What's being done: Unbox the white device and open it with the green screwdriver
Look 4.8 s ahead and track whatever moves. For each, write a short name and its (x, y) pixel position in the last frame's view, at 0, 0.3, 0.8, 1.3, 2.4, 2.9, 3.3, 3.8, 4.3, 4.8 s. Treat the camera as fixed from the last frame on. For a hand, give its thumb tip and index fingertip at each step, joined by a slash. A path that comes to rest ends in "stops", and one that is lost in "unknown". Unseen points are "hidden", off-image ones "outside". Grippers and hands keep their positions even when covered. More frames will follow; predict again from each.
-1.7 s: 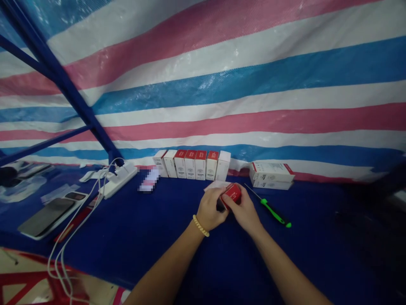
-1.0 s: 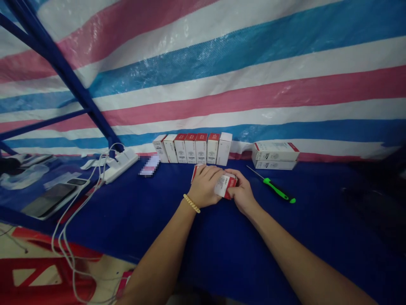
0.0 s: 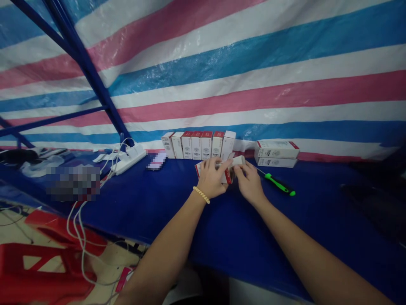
red and white product box: (215, 172) (214, 169) (214, 167) (208, 161) (214, 174) (216, 175) (216, 175) (212, 168) (176, 150) (179, 153)
small white mounting bracket: hidden hidden (236, 166) (255, 162) hidden hidden hidden hidden hidden hidden
white electronic device: hidden hidden hidden hidden hidden hidden hidden (236, 162) (237, 169) (230, 177)
clear plastic bag: hidden hidden hidden hidden hidden hidden hidden (236, 163) (234, 170) (228, 180)
left hand: (225, 181)/(231, 161) (224, 178)/(222, 157) (222, 175)/(220, 155) (216, 168)/(202, 150) (222, 182)/(232, 164) (224, 184)/(234, 164) (222, 183)/(231, 163) (222, 175)/(216, 152) (190, 156)/(166, 149) (192, 156)/(170, 149)
right hand: (234, 167)/(231, 170) (232, 171)/(232, 172) (231, 173)/(232, 163) (252, 160)/(252, 163) (231, 181)/(228, 181) (236, 182)/(232, 180) (238, 182)/(235, 181) (248, 159)/(249, 163) (255, 162)/(254, 165) (244, 165)/(245, 168)

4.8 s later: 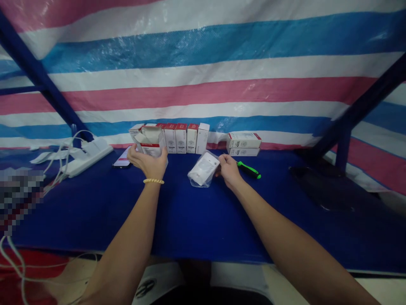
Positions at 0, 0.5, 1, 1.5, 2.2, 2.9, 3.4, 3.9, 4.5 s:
white electronic device: (205, 169) (204, 172) (191, 161) (190, 158) (202, 159) (215, 156) (213, 161) (203, 160) (194, 161)
clear plastic bag: (203, 171) (202, 176) (194, 165) (193, 162) (187, 152) (189, 182) stops
left hand: (165, 149)/(139, 143) (207, 174)/(204, 160) (195, 156)/(188, 152) (196, 155)/(188, 148) (176, 144)/(182, 142) (190, 163)/(185, 155) (203, 180)/(199, 167) (202, 173)/(200, 153) (192, 168)/(194, 152)
right hand: (218, 155)/(218, 158) (214, 154)/(215, 159) (202, 174)/(203, 165) (203, 165)/(203, 170) (215, 153)/(211, 157) (214, 161)/(215, 152) (216, 155)/(213, 153) (205, 159)/(205, 159) (217, 151)/(221, 157)

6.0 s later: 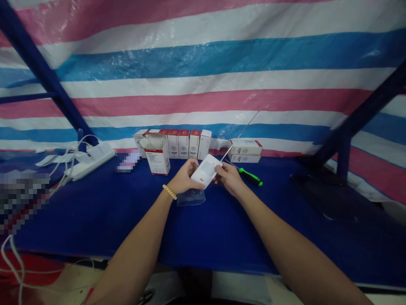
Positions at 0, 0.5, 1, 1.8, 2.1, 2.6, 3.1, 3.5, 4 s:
white electronic device: (206, 171) (207, 167) (207, 168) (196, 164) (190, 163) (199, 165) (207, 167) (210, 168) (218, 168)
left hand: (205, 187)/(198, 167) (205, 182)/(196, 165) (204, 183)/(202, 165) (190, 172)/(193, 157) (182, 171)/(188, 155) (190, 173)/(198, 156) (210, 177)/(203, 160) (210, 185)/(205, 159) (206, 195)/(202, 164)
right hand: (215, 165)/(212, 167) (216, 163)/(215, 165) (215, 164)/(214, 166) (240, 152)/(241, 152) (267, 154)/(272, 153) (231, 155)/(220, 155) (212, 165)/(217, 156) (210, 165)/(218, 158) (222, 156)/(223, 159)

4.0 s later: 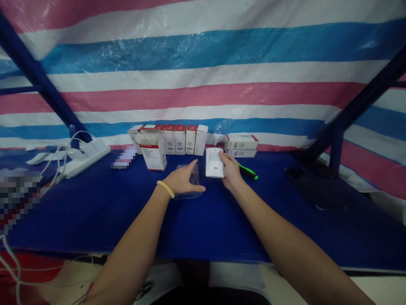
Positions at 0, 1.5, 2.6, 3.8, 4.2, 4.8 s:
white electronic device: (214, 163) (183, 168) (186, 171) stops
clear plastic bag: (188, 182) hidden (185, 159) stops
green and black screwdriver: (242, 169) (232, 149) (225, 162) (224, 161) (225, 161) hidden
left hand: (203, 190)/(198, 159) (187, 176)/(186, 160) (193, 180)/(191, 163) stops
right hand: (218, 151)/(219, 154) (233, 153)/(234, 148) (230, 159)/(237, 154) (240, 144)/(238, 156) (239, 149)/(237, 152) unknown

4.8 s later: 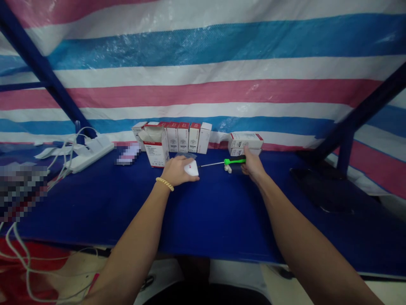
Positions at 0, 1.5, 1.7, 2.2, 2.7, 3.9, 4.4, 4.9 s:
green and black screwdriver: hidden (229, 160) (227, 160) (226, 160) (226, 158) (230, 156) (242, 155) (244, 168)
left hand: (198, 178)/(194, 161) (198, 178)/(194, 161) (197, 177)/(192, 161) (196, 175)/(191, 160) (197, 173)/(191, 157) (202, 163)/(200, 163) (184, 157)/(183, 164) (190, 157)/(189, 162)

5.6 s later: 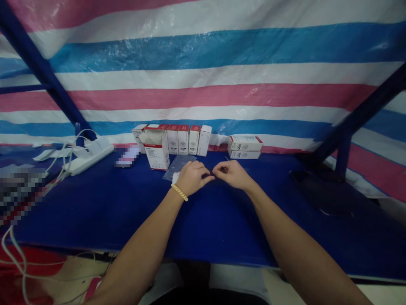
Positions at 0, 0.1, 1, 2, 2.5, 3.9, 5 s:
white electronic device: (190, 179) (190, 179) (190, 178) (203, 181) stops
white device cover: hidden hidden hidden (205, 180) (206, 178) (212, 161) (186, 159)
left hand: (213, 175)/(208, 175) (209, 172)/(204, 171) (197, 188)/(194, 167) (198, 192)/(203, 165) (201, 193)/(208, 171) (198, 163)/(197, 161) (178, 158)/(177, 154)
right hand: (215, 170)/(215, 173) (224, 162)/(222, 164) (237, 154)/(234, 156) (206, 189)/(200, 176) (206, 185)/(202, 173) (221, 158)/(220, 152) (207, 171)/(208, 173)

